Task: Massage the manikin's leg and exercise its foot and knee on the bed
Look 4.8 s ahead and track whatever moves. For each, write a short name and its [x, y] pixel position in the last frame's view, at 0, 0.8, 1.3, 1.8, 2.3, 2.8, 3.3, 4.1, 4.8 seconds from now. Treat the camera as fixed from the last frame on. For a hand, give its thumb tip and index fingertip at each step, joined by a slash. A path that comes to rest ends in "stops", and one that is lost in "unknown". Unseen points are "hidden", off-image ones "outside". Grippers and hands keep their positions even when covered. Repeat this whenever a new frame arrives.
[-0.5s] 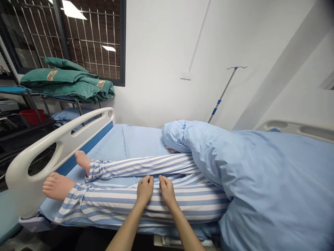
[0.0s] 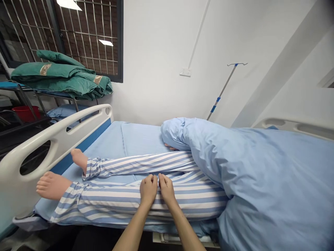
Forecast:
left hand: [154, 177]/[155, 186] [156, 179]/[156, 186] [165, 171]/[164, 179] [165, 176]/[167, 185] [167, 178]/[168, 187] [177, 172]/[176, 181] [177, 179]/[178, 188] [150, 176]/[150, 185] [103, 177]/[103, 183]
right hand: [160, 175]/[161, 184] [167, 176]/[170, 186] [169, 175]/[170, 185] [170, 174]/[168, 184] [179, 177]/[181, 188] [181, 177]/[181, 187] [182, 176]/[183, 186] [187, 178]/[189, 187] [182, 179]/[185, 188]

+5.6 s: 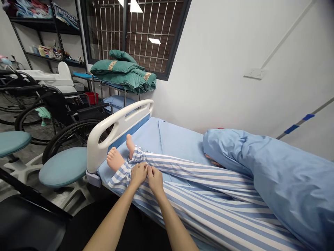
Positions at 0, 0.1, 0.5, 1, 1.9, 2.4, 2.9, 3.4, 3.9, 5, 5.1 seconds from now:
left hand: [147, 165]/[146, 169] [147, 165]/[146, 170] [151, 163]/[150, 169] [152, 165]/[150, 172] [151, 163]/[151, 169] [152, 161]/[151, 169] [152, 163]/[153, 171] [154, 165]/[155, 172] [159, 162]/[158, 169] [159, 168]/[160, 174] [160, 168]/[161, 174]
right hand: [149, 166]/[147, 175] [149, 166]/[147, 174] [155, 164]/[152, 173] [155, 165]/[151, 172] [154, 163]/[148, 168] [156, 163]/[151, 170] [155, 162]/[152, 170] [158, 165]/[153, 173] [163, 165]/[158, 173] [164, 168]/[160, 175] [165, 167]/[160, 174]

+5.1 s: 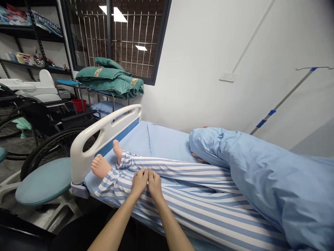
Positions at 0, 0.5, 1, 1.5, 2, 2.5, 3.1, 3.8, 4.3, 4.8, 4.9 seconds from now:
left hand: [147, 170]/[148, 177] [151, 170]/[150, 178] [151, 172]/[152, 179] [152, 173]/[152, 180] [157, 169]/[156, 176] [157, 172]/[157, 180] [160, 175]/[160, 183] [166, 174]/[166, 181] [166, 176]/[167, 184] [168, 178]/[168, 185] [169, 177]/[169, 185]
right hand: [150, 170]/[146, 177] [154, 169]/[151, 177] [153, 167]/[154, 178] [156, 172]/[154, 180] [161, 171]/[158, 179] [160, 171]/[158, 179] [164, 175]/[161, 183] [170, 174]/[166, 181] [171, 171]/[171, 181] [172, 176]/[171, 185] [173, 176]/[171, 185]

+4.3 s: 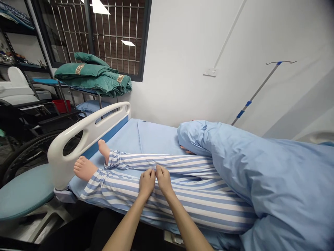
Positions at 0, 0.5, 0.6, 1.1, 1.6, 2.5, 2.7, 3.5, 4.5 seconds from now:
left hand: [153, 170]/[154, 178] [155, 172]/[155, 179] [156, 171]/[156, 179] [159, 171]/[159, 179] [159, 173]/[160, 180] [166, 170]/[167, 178] [165, 173]/[167, 180] [168, 175]/[166, 182] [175, 178]/[176, 186]
right hand: [157, 165]/[157, 175] [159, 170]/[158, 179] [159, 170]/[158, 178] [162, 170]/[159, 177] [164, 167]/[165, 176] [169, 170]/[167, 178] [169, 171]/[167, 178] [177, 174]/[177, 184] [180, 172]/[180, 182]

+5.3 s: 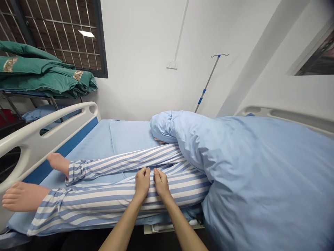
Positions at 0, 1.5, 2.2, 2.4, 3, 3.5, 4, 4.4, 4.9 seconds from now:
left hand: [149, 167]/[148, 176] [157, 169]/[156, 178] [162, 172]/[163, 181] [162, 172]/[162, 181] [166, 168]/[165, 177] [170, 169]/[171, 177] [170, 170]/[170, 178] [148, 173]/[147, 182] [86, 179]/[81, 188]
right hand: [155, 169]/[155, 179] [163, 170]/[163, 179] [165, 167]/[166, 177] [167, 166]/[170, 176] [172, 168]/[172, 178] [174, 168]/[173, 177] [180, 164]/[183, 173] [179, 166]/[182, 175] [176, 167]/[178, 174]

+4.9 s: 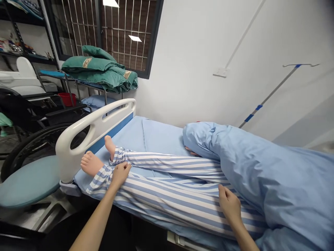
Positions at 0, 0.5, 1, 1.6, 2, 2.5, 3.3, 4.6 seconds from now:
left hand: [129, 165]/[125, 172] [127, 165]/[125, 173] [124, 162]/[127, 169] [128, 162]/[128, 169] [129, 163]/[130, 170] [132, 165]/[132, 172] [137, 164]/[137, 173] [144, 162]/[143, 170]
right hand: [219, 186]/[220, 196] [144, 168]/[146, 178] [127, 164]/[124, 172] [130, 162]/[127, 169] [131, 163]/[128, 171] [134, 167]/[131, 175] [139, 165]/[136, 173] [147, 165]/[144, 174]

